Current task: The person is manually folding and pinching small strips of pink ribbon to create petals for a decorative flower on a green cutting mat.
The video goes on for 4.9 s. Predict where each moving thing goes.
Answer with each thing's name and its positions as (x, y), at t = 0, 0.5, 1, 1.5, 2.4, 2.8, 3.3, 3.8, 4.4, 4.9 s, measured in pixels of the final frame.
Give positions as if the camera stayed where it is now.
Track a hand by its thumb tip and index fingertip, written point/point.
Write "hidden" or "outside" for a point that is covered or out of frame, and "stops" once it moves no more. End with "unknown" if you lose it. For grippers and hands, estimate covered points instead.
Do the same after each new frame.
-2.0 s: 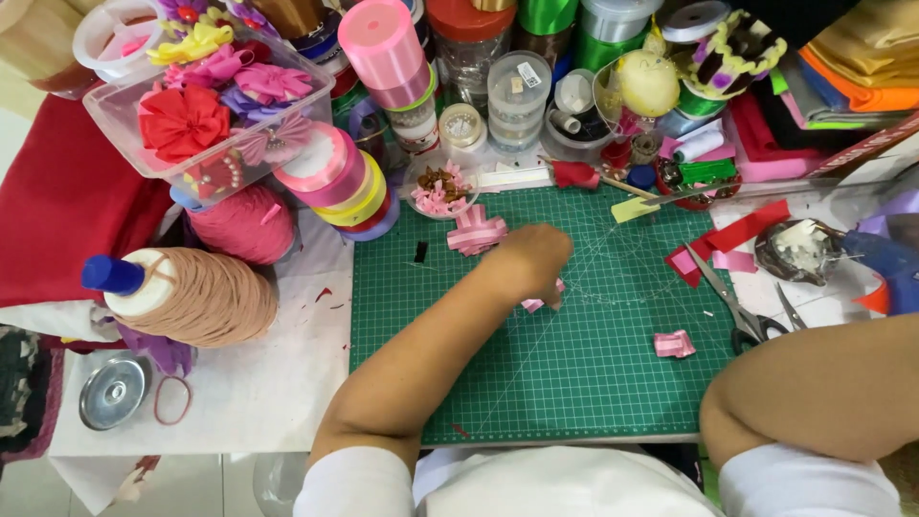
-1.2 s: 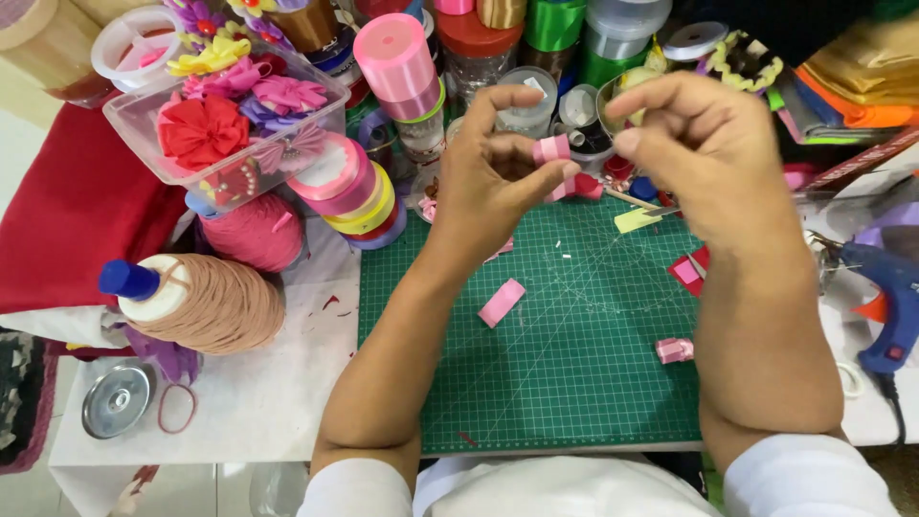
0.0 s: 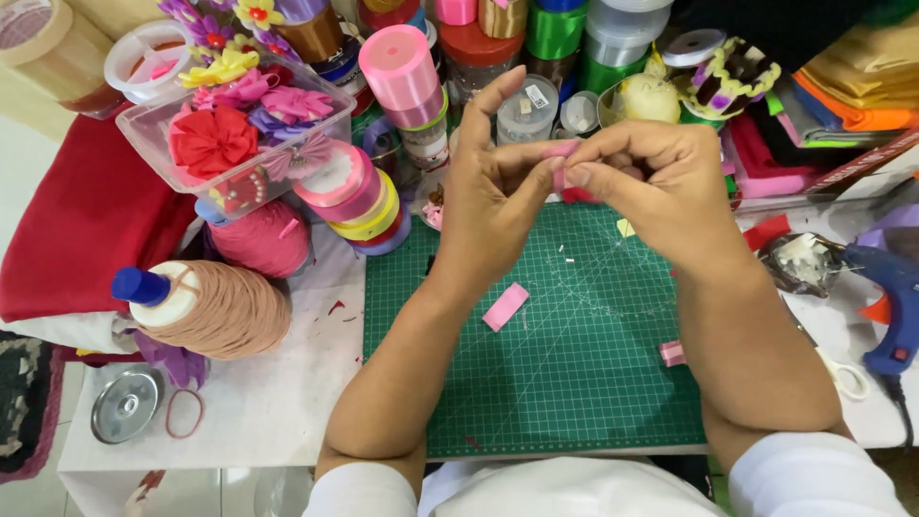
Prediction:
pink ribbon strip: (563, 161) (569, 165) (569, 172) (570, 171) (581, 160) (582, 143) (557, 139) (558, 149) (564, 155) (565, 157)
left hand: (567, 159)/(516, 76) (570, 163)/(506, 75) (561, 159)/(507, 72) (562, 159)/(510, 73) (579, 161)/(540, 37) (595, 142)/(521, 29) (563, 129)/(473, 15) (561, 141)/(484, 17) (568, 144)/(494, 18) (567, 147)/(497, 19)
right hand: (564, 171)/(566, 166) (573, 159)/(575, 156) (572, 160)/(583, 161) (567, 154)/(587, 155) (586, 148)/(591, 159) (596, 126)/(595, 141) (634, 105)/(597, 118) (588, 154)/(572, 134) (592, 157)/(578, 144) (591, 158)/(578, 145)

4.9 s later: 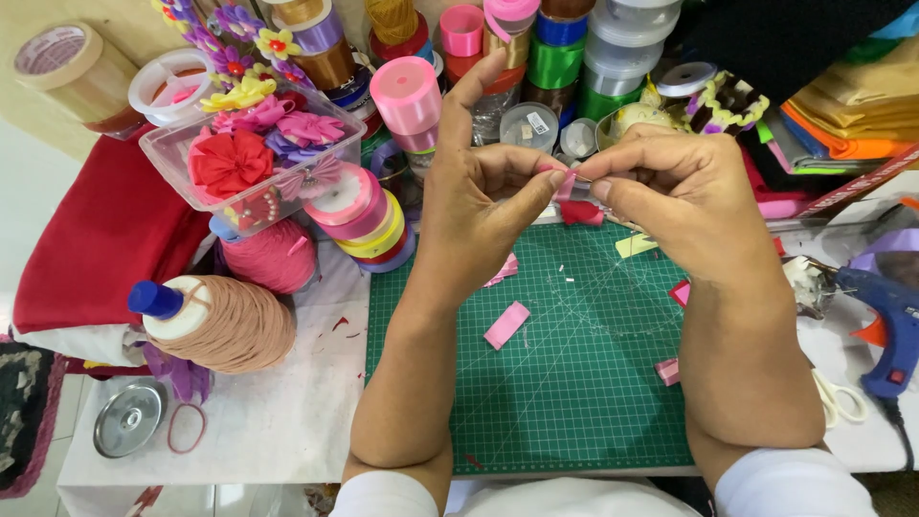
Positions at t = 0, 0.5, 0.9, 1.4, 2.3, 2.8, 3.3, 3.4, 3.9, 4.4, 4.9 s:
left hand: (566, 175)/(502, 59) (569, 176)/(505, 62) (571, 175)/(509, 62) (563, 173)/(507, 65) (572, 175)/(509, 59) (565, 173)/(514, 65) (564, 173)/(511, 65) (563, 174)/(514, 65) (574, 181)/(520, 71) (574, 175)/(510, 61) (582, 170)/(522, 65)

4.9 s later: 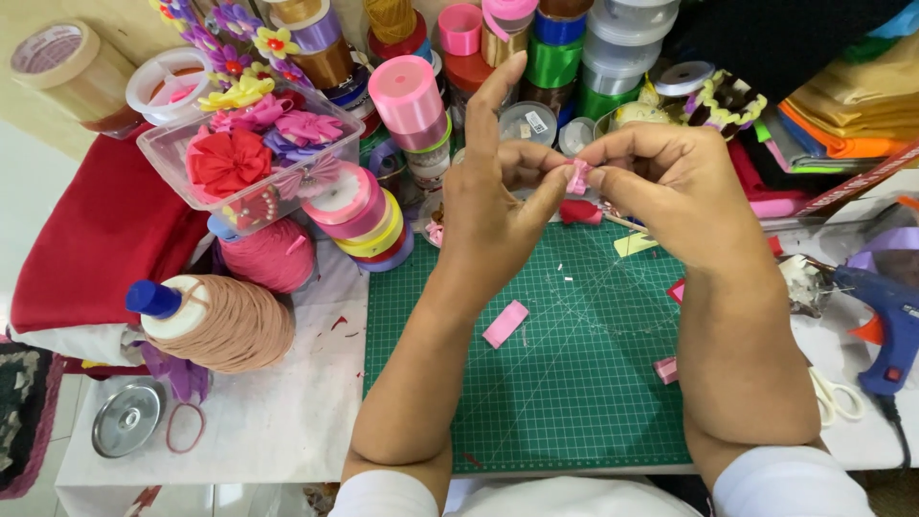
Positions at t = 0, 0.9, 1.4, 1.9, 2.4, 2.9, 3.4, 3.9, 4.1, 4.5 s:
left hand: (578, 169)/(518, 63) (565, 171)/(500, 59) (568, 175)/(504, 59) (570, 170)/(504, 60) (577, 161)/(515, 74) (571, 159)/(504, 71) (574, 163)/(513, 70) stops

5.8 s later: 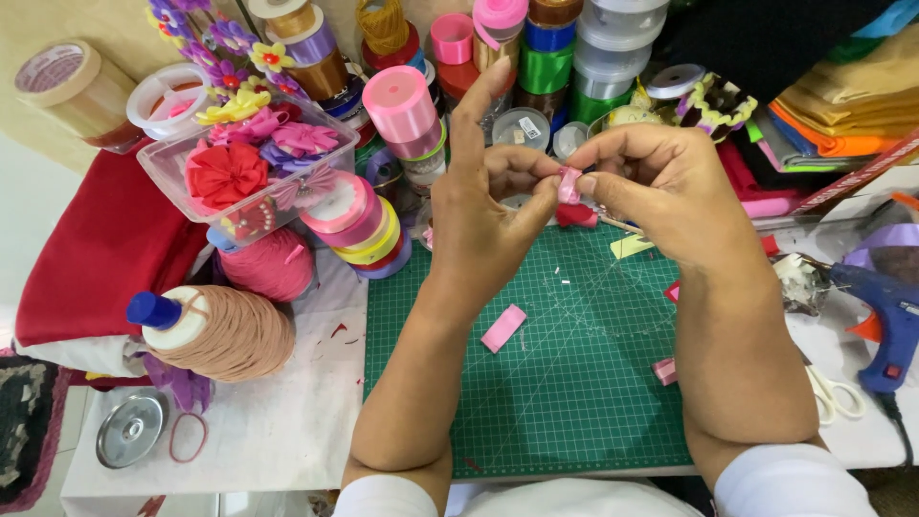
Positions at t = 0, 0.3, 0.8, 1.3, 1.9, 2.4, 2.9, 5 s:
pink ribbon strip: (569, 185) (568, 183) (571, 181) (570, 183) (580, 151) (576, 171) (586, 178) hidden
left hand: (567, 175)/(500, 70) (567, 175)/(505, 70) (564, 171)/(506, 79) (559, 171)/(533, 88) (583, 157)/(512, 82) (567, 156)/(502, 90) (588, 171)/(510, 81) (523, 317)/(519, 287)
right hand: (570, 182)/(567, 167) (568, 180)/(563, 166) (573, 174)/(571, 170) (570, 179)/(559, 164) (583, 151)/(579, 146) (591, 177)/(571, 148) (589, 163)/(585, 158) (884, 91)/(875, 91)

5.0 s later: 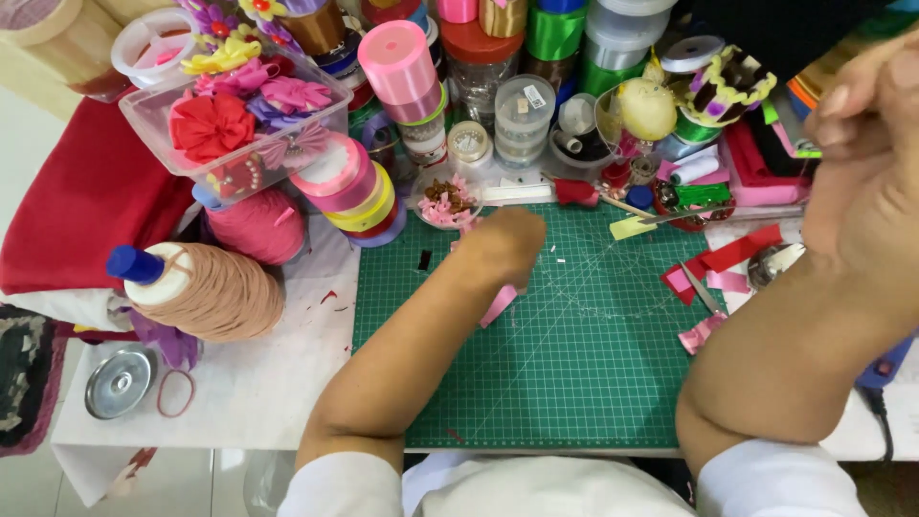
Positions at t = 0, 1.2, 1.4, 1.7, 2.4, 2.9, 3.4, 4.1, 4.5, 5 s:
pink ribbon strip: hidden (564, 189) (546, 148) (563, 148) (587, 141) (596, 138) (587, 143) (581, 139) (553, 136) (556, 145)
sewing needle with thread: hidden (683, 46) hidden hidden hidden hidden hidden hidden hidden (585, 152)
left hand: (518, 293)/(516, 263) (565, 188)/(570, 154) (545, 144)/(537, 102) (548, 136)/(535, 82) (592, 144)/(545, 57) (582, 134)/(538, 52) (589, 143)/(529, 41) (584, 136)/(515, 37) (555, 127)/(471, 22) (560, 135)/(491, 29)
right hand: outside/(913, 64) (673, 62)/(666, 42) (674, 65)/(671, 49) (663, 105)/(666, 84) (595, 140)/(599, 134) (597, 127)/(607, 122) (588, 138)/(598, 122) (584, 129)/(585, 120) (625, 127)/(591, 141) (594, 165)/(574, 129)

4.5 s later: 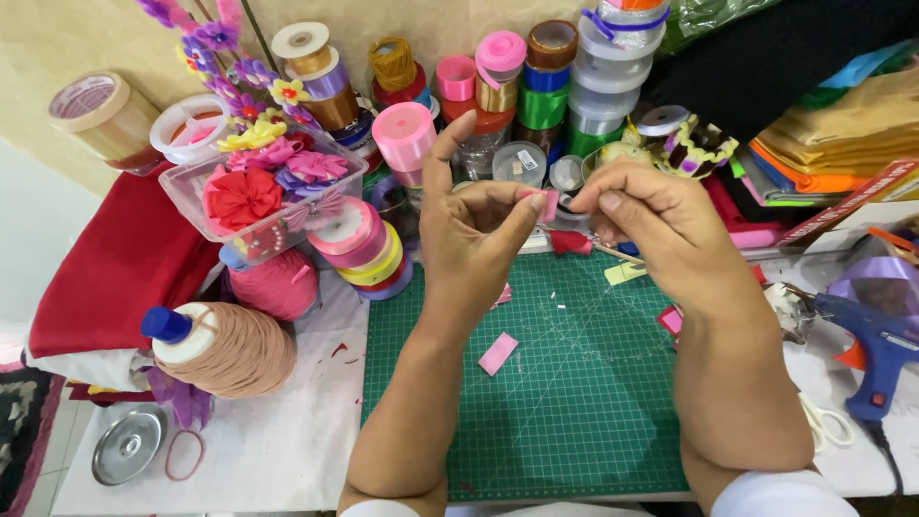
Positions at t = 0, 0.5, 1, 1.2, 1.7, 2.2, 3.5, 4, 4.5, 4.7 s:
pink ribbon strip: (546, 204) (549, 213) (553, 219) (554, 219) (554, 222) (554, 224) (560, 224) (563, 220) (562, 226) (560, 228)
left hand: (547, 197)/(473, 116) (551, 204)/(491, 123) (555, 214)/(506, 131) (556, 214)/(505, 132) (557, 217)/(506, 132) (558, 217)/(508, 131) (560, 215)/(502, 119) (565, 215)/(499, 120) (555, 216)/(501, 120) (555, 215)/(501, 121)
right hand: (606, 195)/(577, 206) (582, 226)/(563, 196) (585, 231)/(565, 210) (586, 231)/(566, 212) (586, 233)/(565, 213) (583, 229)/(564, 212) stops

